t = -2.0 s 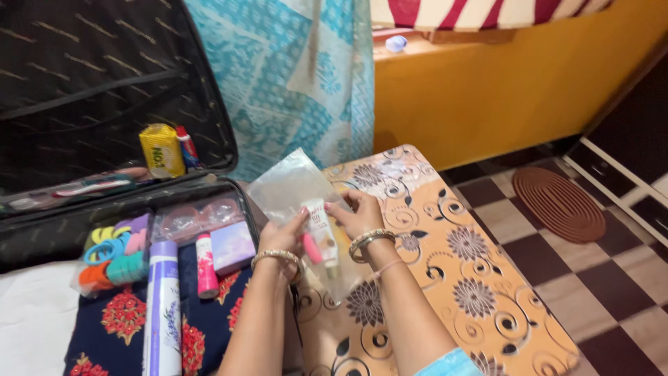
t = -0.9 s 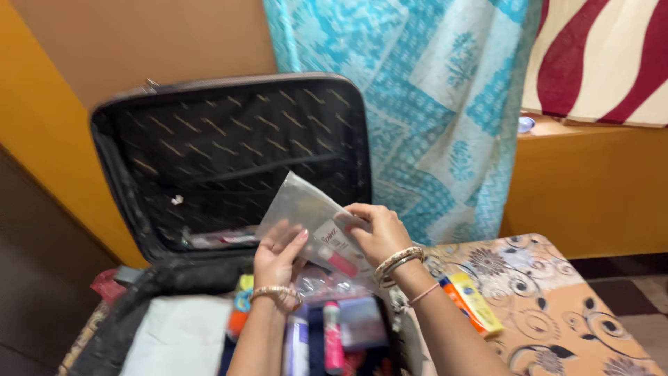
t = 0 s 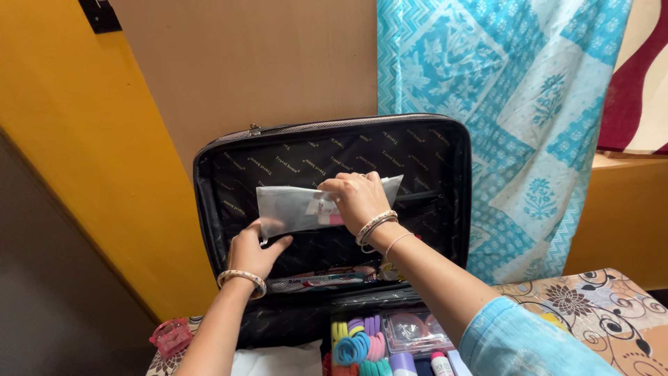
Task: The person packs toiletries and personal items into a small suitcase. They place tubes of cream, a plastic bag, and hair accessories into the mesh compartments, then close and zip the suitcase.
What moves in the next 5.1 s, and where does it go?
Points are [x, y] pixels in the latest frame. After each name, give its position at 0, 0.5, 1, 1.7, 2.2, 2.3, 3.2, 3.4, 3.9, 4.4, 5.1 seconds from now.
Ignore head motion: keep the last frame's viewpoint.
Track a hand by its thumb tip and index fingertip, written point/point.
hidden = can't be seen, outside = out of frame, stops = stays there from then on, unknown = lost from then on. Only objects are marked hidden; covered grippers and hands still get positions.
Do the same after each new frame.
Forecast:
translucent plastic pouch with cosmetics: [324, 207] [323, 201] [310, 200] [306, 222] [316, 253] [314, 252] [317, 255] [316, 251] [302, 256] stops
left hand: [289, 239]/[279, 226] [282, 255]/[269, 236] [280, 247]/[273, 236] [273, 247]/[268, 239] [280, 244]/[272, 225] [280, 241]/[272, 229] [267, 236]/[260, 235] [271, 233]/[260, 221] [286, 233]/[281, 226] [356, 238]/[355, 234] [526, 259]/[523, 253]
right hand: [335, 197]/[322, 191] [331, 193]/[320, 187] [311, 191]/[306, 188] [322, 203]/[320, 202] [320, 229]/[308, 234] [311, 226]/[302, 231] [356, 233]/[344, 237] [347, 228]/[335, 229] [339, 225]/[336, 224] [363, 246]/[360, 241] [536, 265]/[527, 256]

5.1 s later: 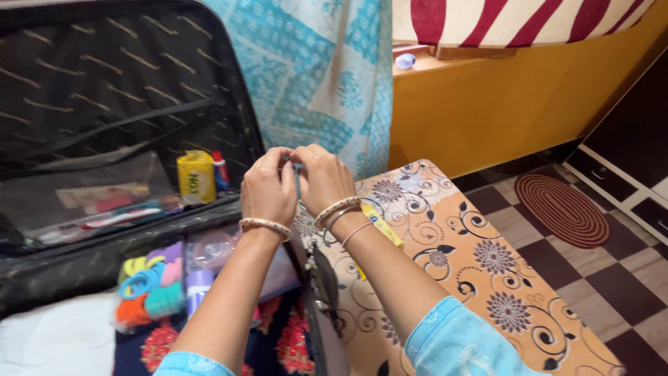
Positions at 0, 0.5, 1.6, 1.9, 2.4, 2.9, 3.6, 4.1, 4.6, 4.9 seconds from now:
yellow and green tube with white cap: [361, 272] [361, 272] [358, 249] [355, 242] [366, 204] [318, 187] [98, 154] [55, 101] [90, 128] [108, 153]
left hand: [288, 161]/[290, 155] [341, 199]/[338, 196] [357, 252]/[335, 253] [354, 244]/[333, 248] [361, 209]/[345, 208] [317, 196]/[307, 179] [139, 173]/[134, 160] [109, 178]/[93, 159] [135, 172]/[132, 153] [141, 172]/[136, 153]
right hand: [299, 166]/[293, 158] [356, 199]/[353, 194] [369, 247]/[365, 230] [374, 250]/[365, 236] [366, 198]/[368, 190] [309, 179]/[317, 149] [144, 152]/[157, 133] [128, 97]/[135, 72] [131, 130]/[125, 100] [143, 143]/[136, 123]

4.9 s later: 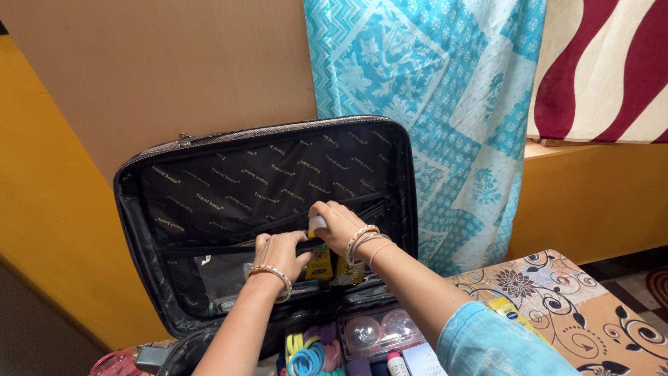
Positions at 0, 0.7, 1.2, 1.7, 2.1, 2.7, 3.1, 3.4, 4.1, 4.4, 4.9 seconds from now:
yellow and green tube with white cap: [318, 249] [324, 266] [323, 265] [319, 268] [321, 269] [326, 274] stops
left hand: [309, 257]/[303, 239] [325, 253]/[304, 239] [332, 253]/[306, 250] [319, 253]/[297, 246] [319, 250]/[302, 235] [306, 238]/[306, 231] [319, 239]/[316, 238] [385, 250]/[379, 251] [525, 276]/[514, 267] [529, 296]/[517, 287] [495, 325]/[471, 315]
right hand: [316, 231]/[312, 215] [325, 231]/[311, 236] [334, 227]/[350, 240] [326, 236]/[337, 243] [330, 243]/[342, 245] [325, 242]/[328, 239] [330, 245]/[326, 242] [387, 254]/[388, 256] [531, 276]/[524, 269] [545, 300]/[531, 285] [529, 329]/[519, 310]

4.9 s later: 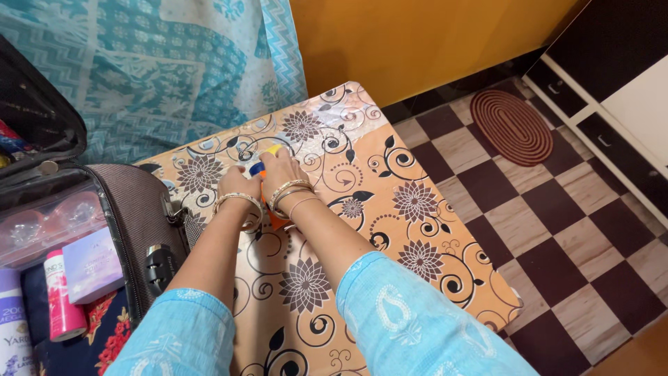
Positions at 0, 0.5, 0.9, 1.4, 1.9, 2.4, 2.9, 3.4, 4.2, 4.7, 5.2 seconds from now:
orange sunscreen tube with blue cap: [267, 192] [265, 188] [266, 192] [240, 159] [204, 137] [125, 144] outside outside outside outside outside
left hand: [260, 175]/[241, 168] [268, 182]/[259, 185] [273, 186]/[263, 197] [235, 147]/[206, 138] [165, 121]/[155, 131] [77, 156]/[83, 163] outside outside outside outside outside
right hand: [264, 178]/[262, 159] [268, 189]/[264, 169] [271, 192]/[264, 175] [246, 167]/[261, 149] [222, 123]/[259, 110] [141, 141]/[164, 129] outside outside outside outside outside

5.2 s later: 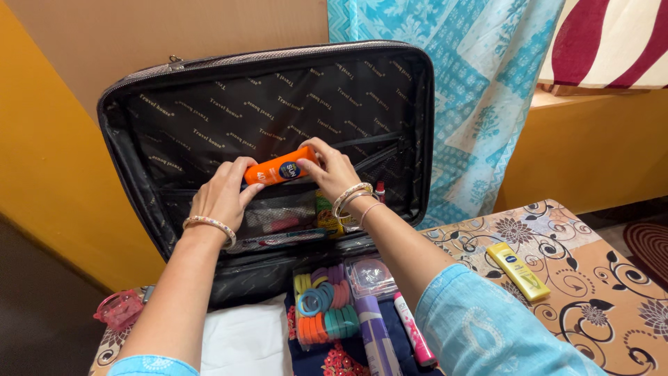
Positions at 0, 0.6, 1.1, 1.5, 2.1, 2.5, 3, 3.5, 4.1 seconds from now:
orange sunscreen tube with blue cap: [278, 169] [277, 181] [278, 193] [277, 197] [278, 203] [278, 201] [281, 204] [285, 208] [282, 213]
left hand: [261, 186]/[250, 166] [262, 203]/[257, 182] [265, 209]/[258, 188] [268, 213]/[258, 191] [272, 214]/[270, 192] [270, 216]/[270, 191] [272, 218]/[273, 195] [283, 229]/[277, 201] [281, 197]/[244, 212]
right hand: [297, 160]/[303, 149] [292, 175]/[294, 157] [295, 185]/[291, 178] [287, 179]/[292, 186] [290, 183]/[277, 186] [306, 182]/[306, 177] [303, 176]/[296, 180] [283, 188]/[276, 186] [285, 178]/[296, 189]

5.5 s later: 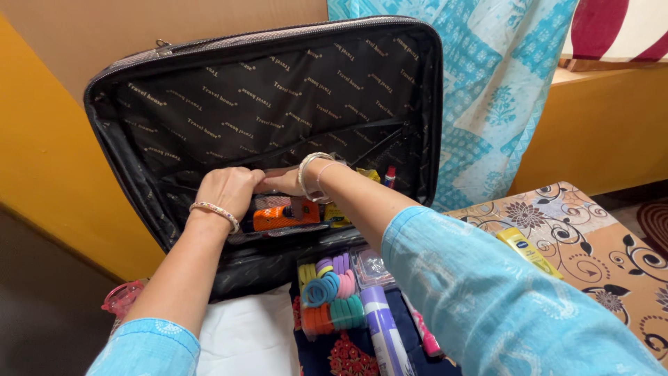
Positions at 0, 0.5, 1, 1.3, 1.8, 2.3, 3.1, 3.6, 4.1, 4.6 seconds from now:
orange sunscreen tube with blue cap: [282, 216] [284, 220] [280, 212] [285, 213] [290, 208] [258, 200] [286, 217] [306, 216] stops
left hand: [249, 180]/[253, 181] [252, 181]/[256, 184] [271, 221]/[255, 193] [268, 224]/[253, 193] [273, 220]/[270, 195] [265, 181]/[257, 171] [276, 229]/[274, 197] [259, 190]/[261, 185] [314, 173]/[311, 170] [413, 183]/[418, 172]
right hand: [257, 180]/[259, 188] [256, 190]/[251, 184] [265, 182]/[254, 182] [272, 178]/[283, 180] [286, 168]/[301, 178] [266, 152]/[265, 173] [274, 184]/[268, 181] [317, 179]/[308, 173] [325, 188]/[320, 181] [418, 190]/[414, 180]

